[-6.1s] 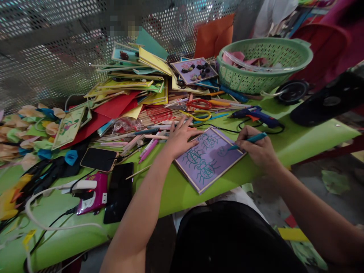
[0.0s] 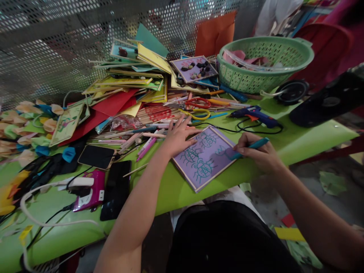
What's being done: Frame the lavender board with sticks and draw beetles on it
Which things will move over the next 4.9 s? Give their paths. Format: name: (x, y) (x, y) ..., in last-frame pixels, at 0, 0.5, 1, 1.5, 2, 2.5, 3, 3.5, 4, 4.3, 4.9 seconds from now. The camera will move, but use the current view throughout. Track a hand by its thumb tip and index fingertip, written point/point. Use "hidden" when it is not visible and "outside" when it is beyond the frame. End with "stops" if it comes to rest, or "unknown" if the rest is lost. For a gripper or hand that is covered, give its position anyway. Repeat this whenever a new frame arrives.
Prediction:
teal marker: (250, 148) (246, 149) (242, 149) (247, 149) (252, 147) (251, 145) (253, 142) (253, 144) (250, 147) (263, 140) (272, 131)
left hand: (195, 141)/(201, 131) (195, 141)/(201, 131) (195, 141)/(200, 132) (195, 141)/(200, 131) (195, 141)/(201, 131) (195, 141)/(201, 131) (194, 141)/(201, 132) (194, 141)/(201, 131) (195, 141)/(201, 131) (195, 141)/(201, 132) (180, 123)/(183, 120)
right hand: (235, 149)/(242, 151) (231, 149)/(237, 151) (228, 152)/(234, 152) (231, 149)/(240, 153) (235, 147)/(245, 151) (234, 144)/(244, 148) (236, 141)/(247, 144) (237, 143)/(247, 148) (236, 148)/(243, 150) (249, 137)/(254, 140) (262, 127)/(264, 128)

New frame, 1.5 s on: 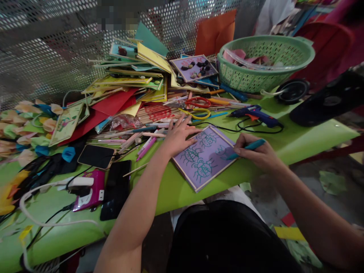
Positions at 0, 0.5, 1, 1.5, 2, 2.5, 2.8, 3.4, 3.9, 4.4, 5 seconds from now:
teal marker: (247, 149) (252, 146) (252, 145) (254, 142) (253, 144) (251, 146) (264, 139) (272, 130) (264, 130) (256, 130) (243, 127)
left hand: (195, 141)/(200, 130) (195, 141)/(201, 131) (195, 140)/(201, 130) (194, 141)/(201, 132) (194, 140)/(201, 131) (195, 140)/(201, 131) (195, 140)/(201, 131) (180, 123)/(183, 120) (171, 153)/(171, 150) (174, 154)/(173, 153) (162, 153)/(163, 152)
right hand: (232, 149)/(240, 152) (235, 147)/(245, 151) (235, 144)/(244, 148) (236, 140)/(247, 144) (237, 143)/(247, 148) (236, 148)/(243, 150) (249, 137)/(254, 140) (262, 127)/(264, 127) (276, 128)/(260, 126) (259, 130)/(256, 126) (245, 120)/(239, 116)

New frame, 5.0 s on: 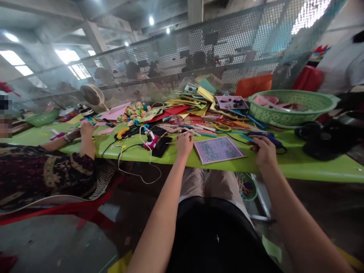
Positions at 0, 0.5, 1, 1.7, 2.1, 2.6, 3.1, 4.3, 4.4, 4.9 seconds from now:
teal marker: (253, 140) (250, 140) (248, 140) (244, 138) (216, 143) (211, 143) (206, 144) (205, 147) (205, 146) (191, 133)
left hand: (191, 137)/(192, 138) (187, 144)/(190, 143) (194, 136)/(195, 133) (195, 129)/(194, 129) (199, 137)/(198, 136) (202, 140)/(201, 139) (203, 140)/(201, 139) (202, 142)/(202, 145) (203, 142)/(202, 145) (187, 126)/(186, 130)
right hand: (253, 134)/(252, 133) (251, 137)/(250, 138) (251, 139)/(250, 138) (245, 141)/(245, 137) (219, 146)/(218, 143) (213, 147)/(211, 145) (211, 147)/(209, 146) (208, 149)/(207, 147) (208, 149)/(208, 147) (230, 140)/(233, 137)

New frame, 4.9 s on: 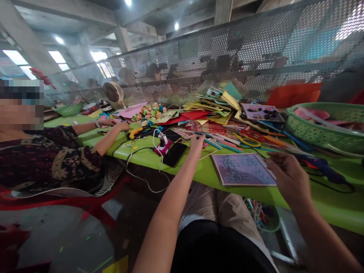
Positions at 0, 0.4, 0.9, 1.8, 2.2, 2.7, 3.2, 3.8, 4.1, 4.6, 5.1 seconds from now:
dark blue-teal marker: hidden hidden hidden (256, 170) (304, 172) (286, 172) (274, 174) (263, 176) (256, 172) (243, 165) (239, 164)
left hand: (206, 133)/(204, 138) (199, 133)/(200, 130) (200, 131)/(203, 132) (255, 171)/(245, 172) (215, 152)/(216, 156) (212, 149)/(215, 145) (218, 154)/(218, 155) (227, 143)/(226, 149) (225, 145)/(234, 150) (216, 148)/(227, 147) (215, 148)/(226, 152)
right hand: (265, 160)/(267, 156) (275, 166)/(280, 161) (280, 169)/(284, 166) (263, 174)/(258, 175) (309, 175)/(298, 179) (295, 177)/(278, 181) (280, 181)/(271, 185) (269, 184)/(263, 183) (261, 177)/(255, 173) (248, 172)/(244, 165) (245, 172)/(239, 164)

